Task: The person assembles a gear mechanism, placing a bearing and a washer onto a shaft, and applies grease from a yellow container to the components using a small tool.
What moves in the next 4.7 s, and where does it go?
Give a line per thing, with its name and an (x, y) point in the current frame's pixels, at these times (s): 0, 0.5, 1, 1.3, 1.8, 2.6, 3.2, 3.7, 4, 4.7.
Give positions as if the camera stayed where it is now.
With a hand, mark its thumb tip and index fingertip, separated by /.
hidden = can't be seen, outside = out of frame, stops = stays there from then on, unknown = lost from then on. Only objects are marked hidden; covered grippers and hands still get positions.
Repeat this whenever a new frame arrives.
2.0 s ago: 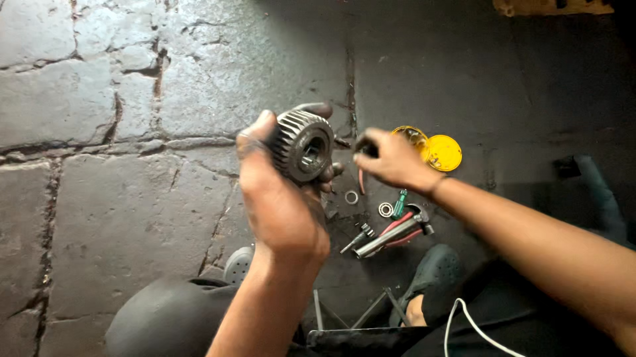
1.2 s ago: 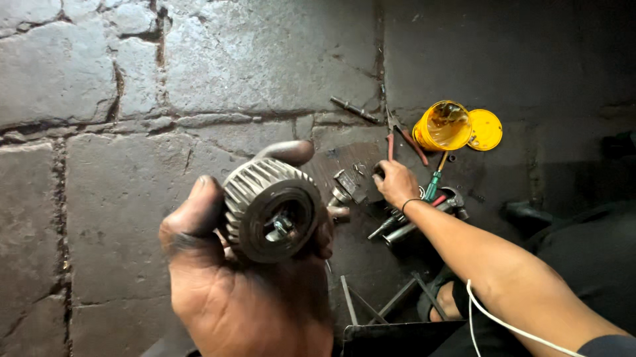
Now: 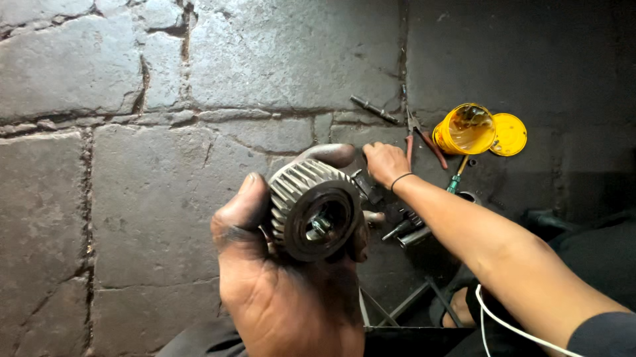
steel helical gear: (314, 210) (333, 191) (386, 190) (383, 186) (402, 190) (423, 190) (417, 188) (418, 187) (415, 189) (404, 183)
left hand: (241, 183)/(326, 155) (265, 156)/(360, 139) (328, 154)/(406, 146) (324, 146)/(402, 143) (337, 150)/(432, 147) (361, 158)/(442, 144) (351, 151)/(431, 145) (352, 148)/(438, 146) (348, 152)/(438, 150) (339, 149)/(424, 147)
right hand: (371, 161)/(372, 157) (400, 154)/(395, 139) (504, 224)/(475, 175) (553, 243)/(481, 181) (512, 213)/(489, 146) (453, 237)/(569, 177) (460, 225)/(481, 205) (461, 216)/(465, 200) (474, 201)/(482, 168) (508, 200)/(550, 132)

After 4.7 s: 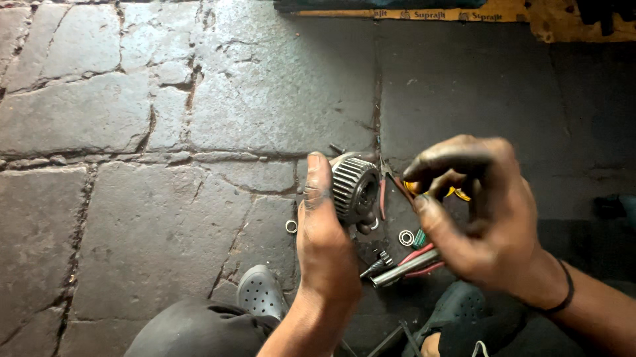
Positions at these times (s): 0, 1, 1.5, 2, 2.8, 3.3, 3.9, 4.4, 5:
steel helical gear: (355, 190) (329, 177) (317, 174) (334, 181) (364, 192) (367, 193) (363, 192) stops
left hand: (310, 163)/(370, 167) (280, 151)/(348, 154) (262, 151)/(338, 145) (284, 156)/(350, 151) (322, 163)/(379, 175) (328, 163)/(385, 173) (320, 160)/(379, 174) (316, 159)/(375, 171) (314, 161)/(375, 173)
right hand: (423, 202)/(438, 156) (394, 200)/(395, 146) (400, 173)/(387, 189) (404, 210)/(406, 180) (381, 216)/(386, 191) (382, 217)/(386, 193) (392, 217)/(391, 199) (389, 222)/(384, 202) (394, 218)/(386, 200)

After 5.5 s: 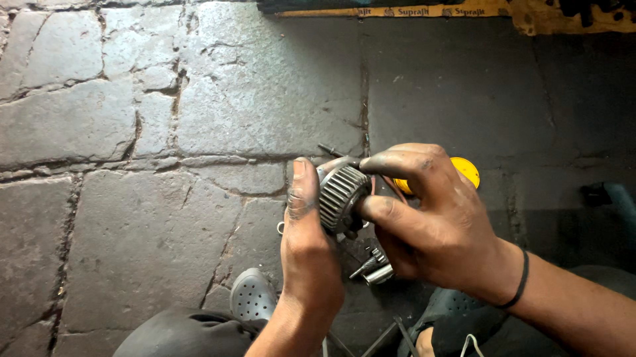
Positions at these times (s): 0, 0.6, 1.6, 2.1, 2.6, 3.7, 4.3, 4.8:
steel helical gear: (344, 198) (343, 197) (338, 197) (336, 195) (344, 211) (357, 226) (339, 204) (333, 203)
left hand: (297, 170)/(353, 167) (295, 166)/(356, 172) (288, 168)/(356, 173) (286, 160)/(354, 178) (291, 164)/(390, 177) (290, 172)/(408, 197) (316, 162)/(355, 171) (306, 161)/(347, 174)
right hand: (372, 219)/(364, 205) (368, 215)/(361, 206) (372, 213)/(350, 200) (414, 179)/(390, 163) (431, 140)/(403, 132) (443, 119)/(388, 134) (415, 187)/(394, 180) (372, 216)/(346, 211)

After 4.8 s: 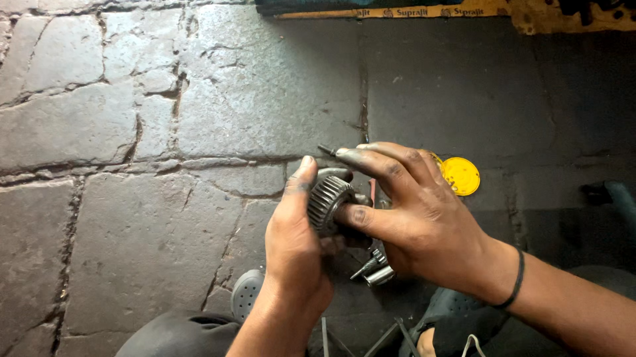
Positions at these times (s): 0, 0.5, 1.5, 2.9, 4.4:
left hand: (302, 164)/(344, 176) (302, 162)/(343, 178) (296, 161)/(338, 174) (298, 167)/(337, 176) (286, 161)/(340, 171)
right hand: (369, 218)/(343, 214) (368, 220)/(352, 215) (364, 228)/(343, 215) (359, 216)/(350, 207) (405, 208)/(366, 200)

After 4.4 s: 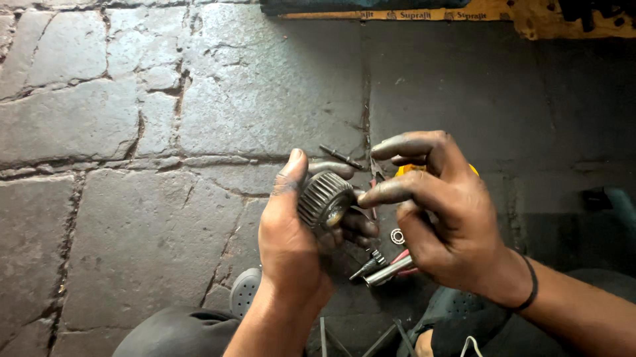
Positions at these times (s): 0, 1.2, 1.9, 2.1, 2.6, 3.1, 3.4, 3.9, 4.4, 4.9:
steel helical gear: (325, 202) (316, 199) (299, 198) (303, 198) (323, 205) (314, 205) (318, 206) (311, 201) stops
left hand: (290, 159)/(344, 169) (277, 156)/(337, 166) (260, 161)/(316, 166) (272, 161)/(322, 168) (303, 172)/(333, 171) (287, 170)/(327, 162) (291, 173)/(335, 163) (279, 167)/(332, 167) stops
right hand: (408, 207)/(370, 198) (395, 204)/(367, 201) (402, 193)/(386, 177) (401, 198)/(380, 182) (362, 230)/(336, 217) (390, 224)/(356, 207) (378, 229)/(346, 218) (444, 127)/(423, 106) (441, 153)/(425, 165) (462, 159)/(421, 158)

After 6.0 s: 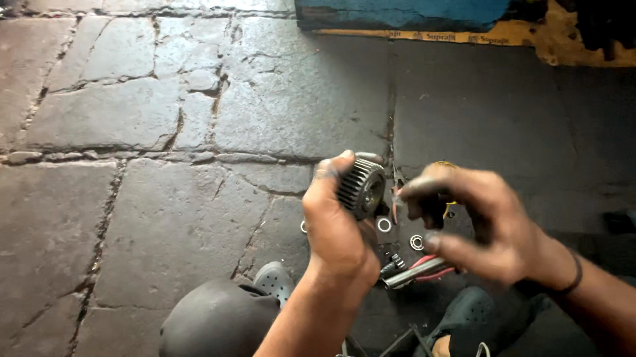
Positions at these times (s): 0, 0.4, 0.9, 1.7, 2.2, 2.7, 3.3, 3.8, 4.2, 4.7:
steel helical gear: (361, 188) (363, 190) (363, 192) (363, 192) (361, 191) (362, 192) (361, 194) (362, 193) (347, 187) (359, 188)
left hand: (341, 155)/(366, 163) (346, 161)/(357, 162) (346, 164)/(367, 164) (347, 163)/(371, 165) (342, 161)/(364, 163) (344, 160)/(370, 162) (341, 164)/(363, 164) (345, 163)/(366, 164) (316, 161)/(364, 164) (327, 169)/(373, 164)
right hand: (430, 244)/(404, 196) (401, 236)/(387, 196) (412, 226)/(398, 199) (404, 232)/(382, 201) (412, 226)/(395, 198) (409, 229)/(392, 200) (401, 232)/(381, 205) (401, 237)/(380, 200) (433, 209)/(412, 183) (443, 190)/(405, 179)

